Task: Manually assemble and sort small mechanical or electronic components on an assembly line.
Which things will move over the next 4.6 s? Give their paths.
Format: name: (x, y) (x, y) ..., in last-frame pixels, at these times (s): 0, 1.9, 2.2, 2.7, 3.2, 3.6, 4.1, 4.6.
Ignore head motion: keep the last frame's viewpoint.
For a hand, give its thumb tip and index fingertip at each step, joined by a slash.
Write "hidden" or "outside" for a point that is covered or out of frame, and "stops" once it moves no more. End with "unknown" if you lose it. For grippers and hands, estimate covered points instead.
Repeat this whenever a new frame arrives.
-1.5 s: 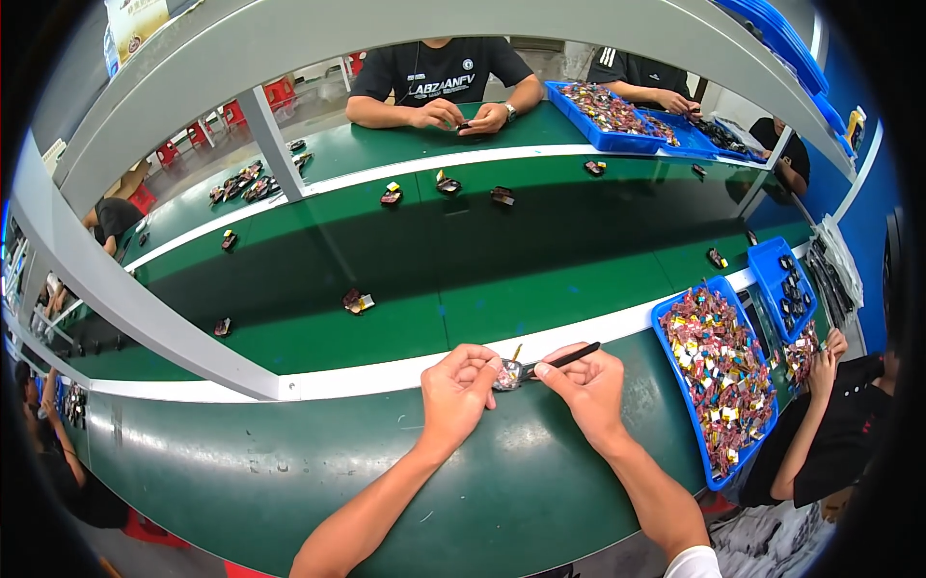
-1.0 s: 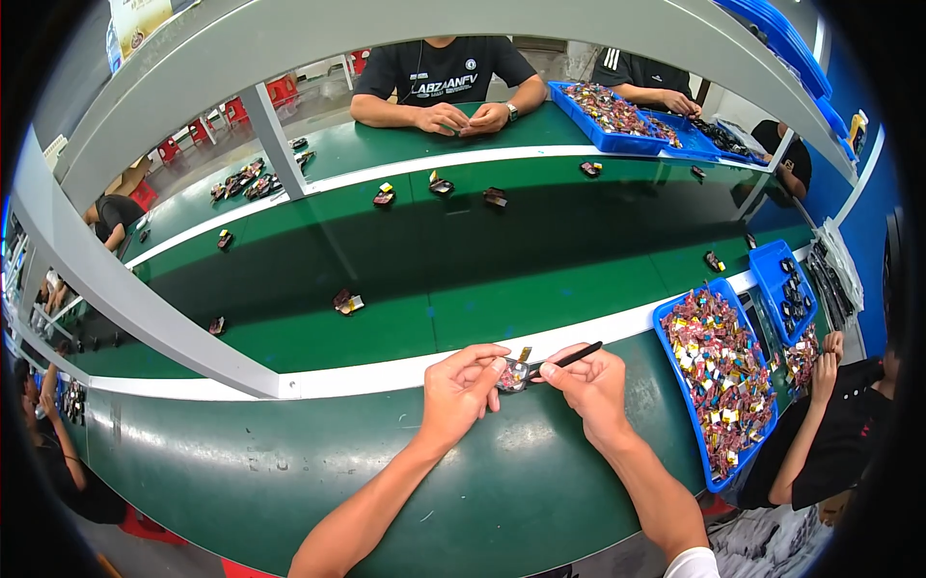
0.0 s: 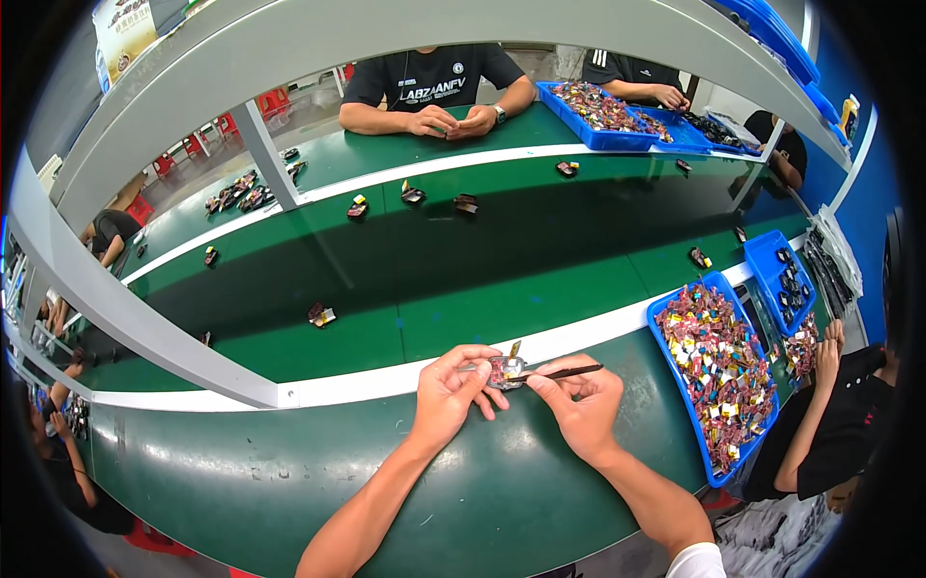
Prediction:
black tweezers: (558, 373) (556, 385) (557, 381) (555, 379) (550, 395) (542, 402) (551, 383) (586, 347)
small black wired component: (506, 370) (506, 370) (507, 370) (507, 373) (507, 373) (506, 373) (510, 370) (418, 322)
left hand: (489, 362)/(498, 353) (486, 363)/(494, 352) (487, 362)/(498, 354) (492, 366)/(497, 355) (495, 368)/(499, 355) (504, 375)/(500, 360) (513, 365)/(509, 358) (438, 327)/(414, 301)
right hand: (534, 378)/(541, 372) (529, 385)/(537, 384) (530, 383)/(537, 380) (530, 383)/(538, 377) (524, 392)/(526, 390) (519, 397)/(522, 398) (534, 385)/(538, 385) (571, 353)/(577, 344)

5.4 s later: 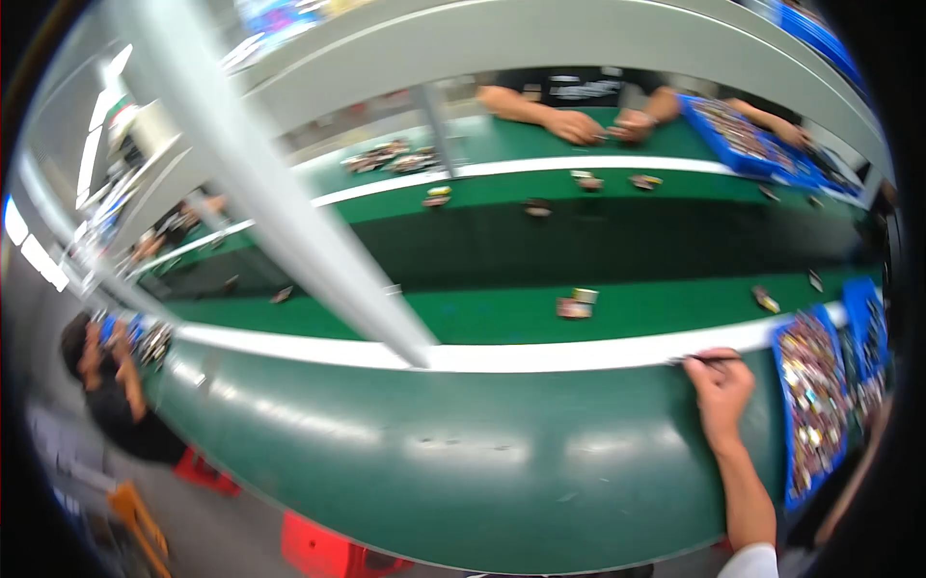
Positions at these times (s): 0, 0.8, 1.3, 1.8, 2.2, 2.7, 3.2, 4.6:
black tweezers: (708, 358) (688, 362) (673, 362) (675, 362) (692, 360) (701, 368) (694, 369) (692, 366)
left hand: outside outside (617, 447)/(599, 458) (767, 577)/(777, 555) unknown
right hand: (691, 364)/(700, 360) (675, 365)/(684, 360) (662, 365)/(669, 368) (660, 366)/(670, 353) (676, 365)/(687, 379) (686, 371)/(692, 366) (679, 372)/(685, 372) (678, 372)/(687, 385)

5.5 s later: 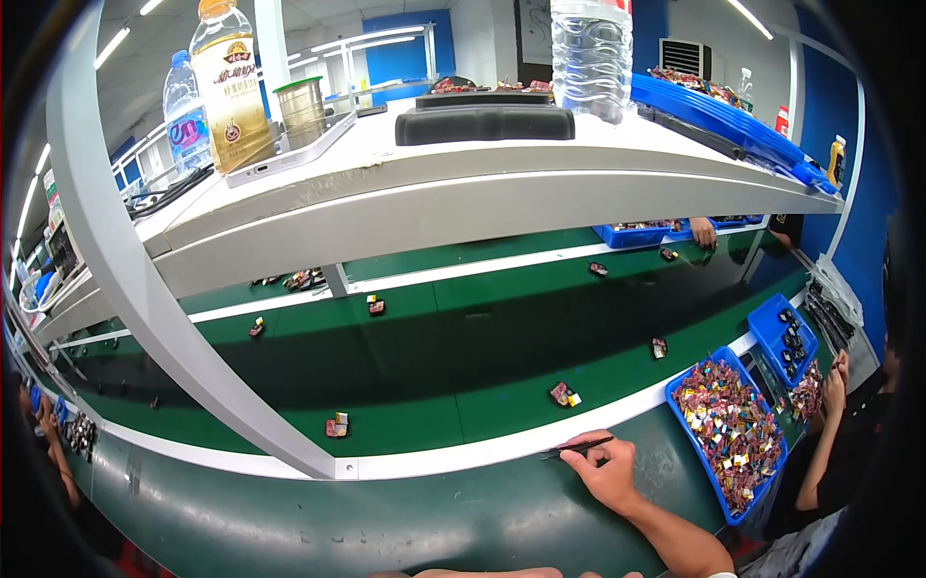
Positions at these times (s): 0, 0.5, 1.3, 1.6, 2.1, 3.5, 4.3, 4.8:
black tweezers: (580, 447) (586, 441) (572, 442) (583, 437) (592, 442) (594, 437) (596, 436) (593, 446)
small black wired component: (564, 394) (564, 394) (525, 403) (529, 426) (549, 443) stops
left hand: outside (602, 468)/(601, 442) (525, 396)/(516, 395) (519, 414)/(517, 418) (540, 437)/(537, 437) (545, 440)/(542, 433) (547, 439)/(545, 431) (539, 438)/(547, 433)

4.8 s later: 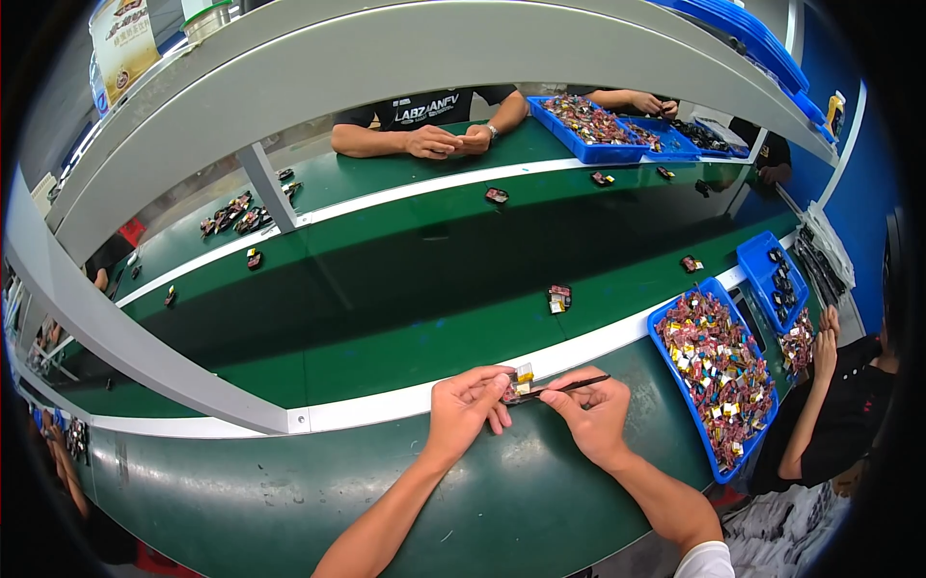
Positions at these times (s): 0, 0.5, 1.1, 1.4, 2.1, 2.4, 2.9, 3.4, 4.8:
black tweezers: (564, 387) (563, 393) (562, 391) (559, 398) (559, 402) (557, 401) (555, 408) (551, 410) (554, 385)
small black wired component: (518, 384) (518, 386) (515, 381) (515, 381) (517, 380) (516, 381) (519, 377) (527, 386) (353, 324)
small black wired component: (558, 299) (558, 299) (558, 299) (558, 299) (558, 299) (558, 299) (558, 299) (558, 299) (474, 336)
left hand: (503, 378)/(512, 371) (502, 377)/(514, 370) (505, 381)/(512, 367) (506, 379)/(514, 367) (506, 379)/(513, 367) (506, 380)/(514, 368) (515, 391)/(518, 368) (513, 385)/(516, 375) (445, 327)/(442, 319)
right hand: (546, 393)/(552, 385) (540, 397)/(547, 393) (542, 397)/(549, 388) (538, 402)/(545, 396) (535, 403)/(540, 398) (534, 402)/(541, 397) (538, 403)/(540, 404) (533, 406)/(534, 408) (535, 391)/(542, 385)

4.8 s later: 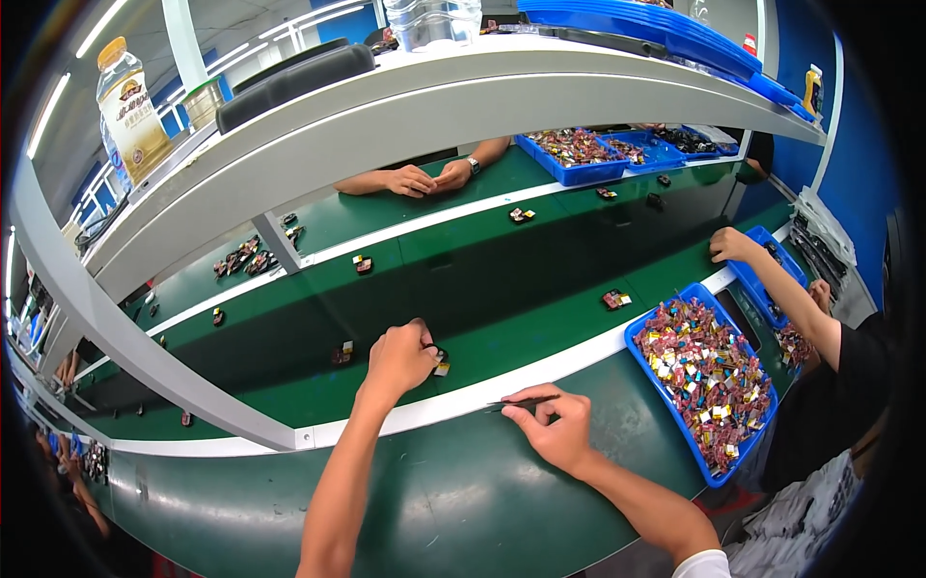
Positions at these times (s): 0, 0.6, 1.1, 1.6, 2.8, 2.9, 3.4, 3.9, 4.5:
black tweezers: (527, 402) (537, 396) (536, 400) (537, 394) (538, 400) (538, 400) (536, 406) (533, 418) (527, 428)
small black wired component: (437, 361) (477, 400) (469, 397) (471, 397) (478, 396) (479, 395) (479, 398) (484, 398) (484, 403)
left hand: (430, 354)/(426, 348) (486, 399)/(486, 398) (481, 398)/(478, 396) (485, 398)/(483, 393) (484, 397)/(491, 387) (484, 398)/(490, 387) (483, 398)/(491, 390) (493, 405)/(497, 392) (496, 401)/(494, 395)
right hand: (509, 409)/(515, 403) (518, 402)/(524, 395) (515, 407)/(521, 399) (520, 402)/(521, 397) (517, 405)/(521, 400) (517, 405)/(521, 400) (514, 411)/(520, 406) (512, 418)/(514, 417) (508, 425)/(508, 426)

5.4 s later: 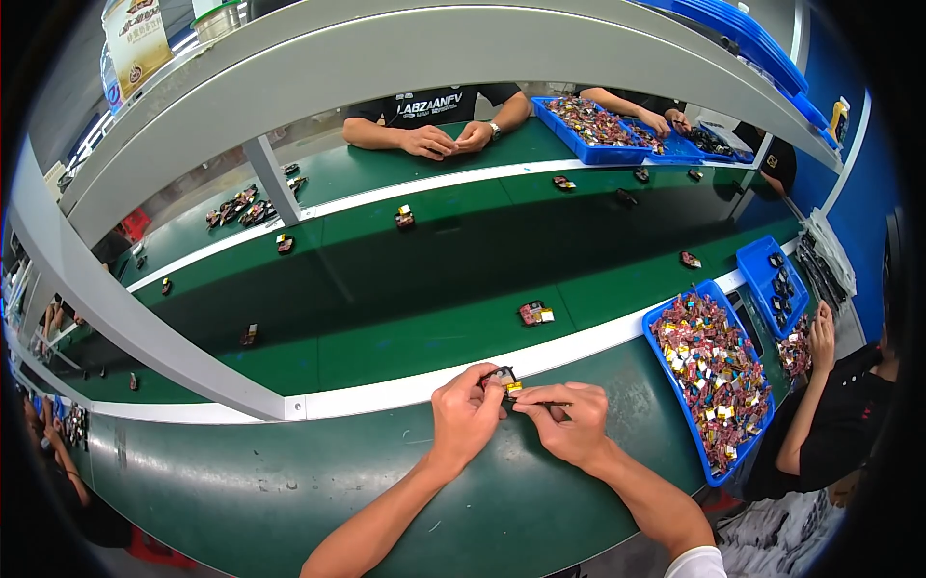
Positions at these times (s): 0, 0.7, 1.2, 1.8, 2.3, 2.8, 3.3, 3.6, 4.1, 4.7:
black tweezers: (543, 403) (544, 404) (541, 399) (538, 396) (558, 365) (555, 374) (559, 369) (559, 370) (556, 373) (564, 373)
small black wired component: (505, 383) (512, 375) (498, 369) (370, 333) stops
small black wired component: (535, 314) (535, 314) (535, 314) (535, 314) (526, 362) (509, 370) (503, 370) (506, 371) (497, 374) (505, 369)
left hand: (496, 376)/(498, 370) (503, 378)/(508, 368) (478, 362)/(480, 354) (471, 305)/(460, 319) (489, 344)/(477, 351) (503, 365)/(502, 364) (509, 368)/(508, 366) (511, 372)/(509, 366) (507, 371)/(502, 366) (505, 365)/(511, 363)
right hand: (524, 401)/(525, 403) (527, 400)/(526, 402) (523, 398)/(528, 397) (524, 395)/(530, 392) (538, 371)/(544, 366) (534, 379)/(542, 372) (540, 376)/(543, 372) (541, 377)/(543, 374) (535, 381)/(540, 377) (540, 379)/(546, 371)

